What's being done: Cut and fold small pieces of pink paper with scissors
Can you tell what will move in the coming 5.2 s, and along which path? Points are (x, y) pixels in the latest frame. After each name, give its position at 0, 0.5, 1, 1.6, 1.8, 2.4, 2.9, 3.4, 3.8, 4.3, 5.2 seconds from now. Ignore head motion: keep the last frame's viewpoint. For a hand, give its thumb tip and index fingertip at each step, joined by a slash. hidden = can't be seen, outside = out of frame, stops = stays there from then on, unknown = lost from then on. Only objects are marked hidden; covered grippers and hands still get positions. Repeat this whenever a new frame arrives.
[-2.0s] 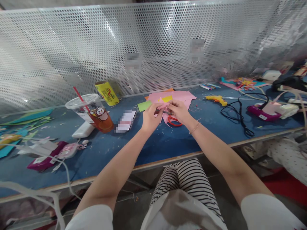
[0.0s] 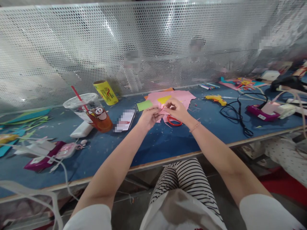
left hand: (161, 111)/(160, 108) (166, 113)/(164, 111) (168, 114)/(165, 112) (161, 106)/(160, 107) (160, 107)/(160, 107) (163, 114)/(165, 112) (164, 113)/(166, 112) (163, 111)/(164, 110) (165, 113)/(165, 112) (164, 113)/(164, 113) (161, 112)/(163, 111)
right hand: (164, 109)/(166, 108) (165, 108)/(167, 107) (164, 109)/(164, 105) (166, 108)/(162, 109) (165, 111)/(160, 110) (164, 111)/(163, 110) (165, 112)/(165, 113) (165, 112)/(164, 111) (165, 112)/(165, 113) (165, 113)/(164, 113) (165, 115)/(162, 115)

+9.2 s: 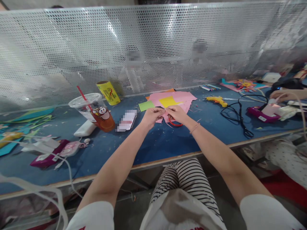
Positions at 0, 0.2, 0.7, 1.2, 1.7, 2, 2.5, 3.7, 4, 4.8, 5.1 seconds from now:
small folded pink paper piece: (166, 113) (165, 114) (165, 115) (165, 114) (166, 115) (166, 116) (166, 116) (162, 129) stops
larger pink paper piece: (160, 121) hidden hidden hidden hidden hidden hidden (156, 116) (160, 117) (165, 114) (166, 110)
left hand: (166, 111)/(165, 111) (167, 112)/(165, 112) (166, 112)/(165, 113) (165, 110)/(165, 114) (167, 113)/(166, 117) (168, 115)/(167, 117) (167, 113)/(166, 116) (164, 121)/(166, 117) (162, 121)/(158, 117) (157, 117)/(166, 108) (160, 118)/(155, 104)
right hand: (165, 110)/(167, 115) (166, 110)/(167, 115) (166, 111)/(168, 115) (166, 110)/(168, 114) (167, 107)/(168, 115) (166, 112)/(169, 116) (166, 112)/(167, 115) (172, 111)/(170, 110) (172, 111)/(170, 113) (168, 112)/(167, 108) (171, 110)/(173, 97)

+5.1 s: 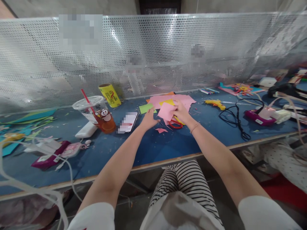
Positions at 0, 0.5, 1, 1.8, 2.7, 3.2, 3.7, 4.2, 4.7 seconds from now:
left hand: (160, 120)/(155, 106) (164, 114)/(163, 113) (158, 115)/(163, 114) (166, 121)/(174, 112) (174, 128)/(179, 126) (165, 115)/(161, 109) (164, 112)/(161, 114) (163, 112)/(162, 113) (161, 111)/(161, 112)
right hand: (171, 113)/(173, 100) (170, 111)/(170, 106) (171, 113)/(168, 111) (173, 113)/(169, 111) (173, 113)/(170, 109) (170, 113)/(169, 107) stops

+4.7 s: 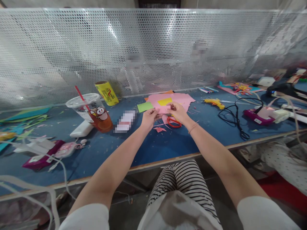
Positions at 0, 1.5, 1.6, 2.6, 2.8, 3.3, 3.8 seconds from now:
left hand: (160, 109)/(159, 111) (158, 108)/(158, 110) (159, 109)/(159, 110) (164, 113)/(164, 116) (163, 113)/(164, 116) (157, 108)/(157, 111) (160, 109)/(160, 112)
right hand: (167, 111)/(167, 106) (167, 109)/(168, 105) (167, 110)/(166, 107) (165, 113)/(164, 114) (164, 114)/(163, 115) (168, 111)/(168, 111) (172, 104)/(171, 104)

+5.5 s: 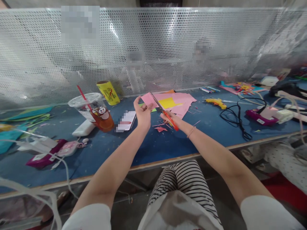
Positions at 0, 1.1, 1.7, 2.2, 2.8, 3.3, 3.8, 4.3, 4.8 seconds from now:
left hand: (152, 104)/(143, 97) (148, 103)/(147, 106) (148, 102)/(147, 107) (149, 103)/(148, 107) (152, 104)/(151, 107) (153, 104)/(152, 105) stops
right hand: (161, 114)/(163, 117) (158, 115)/(162, 122) (158, 116)/(162, 123) unknown

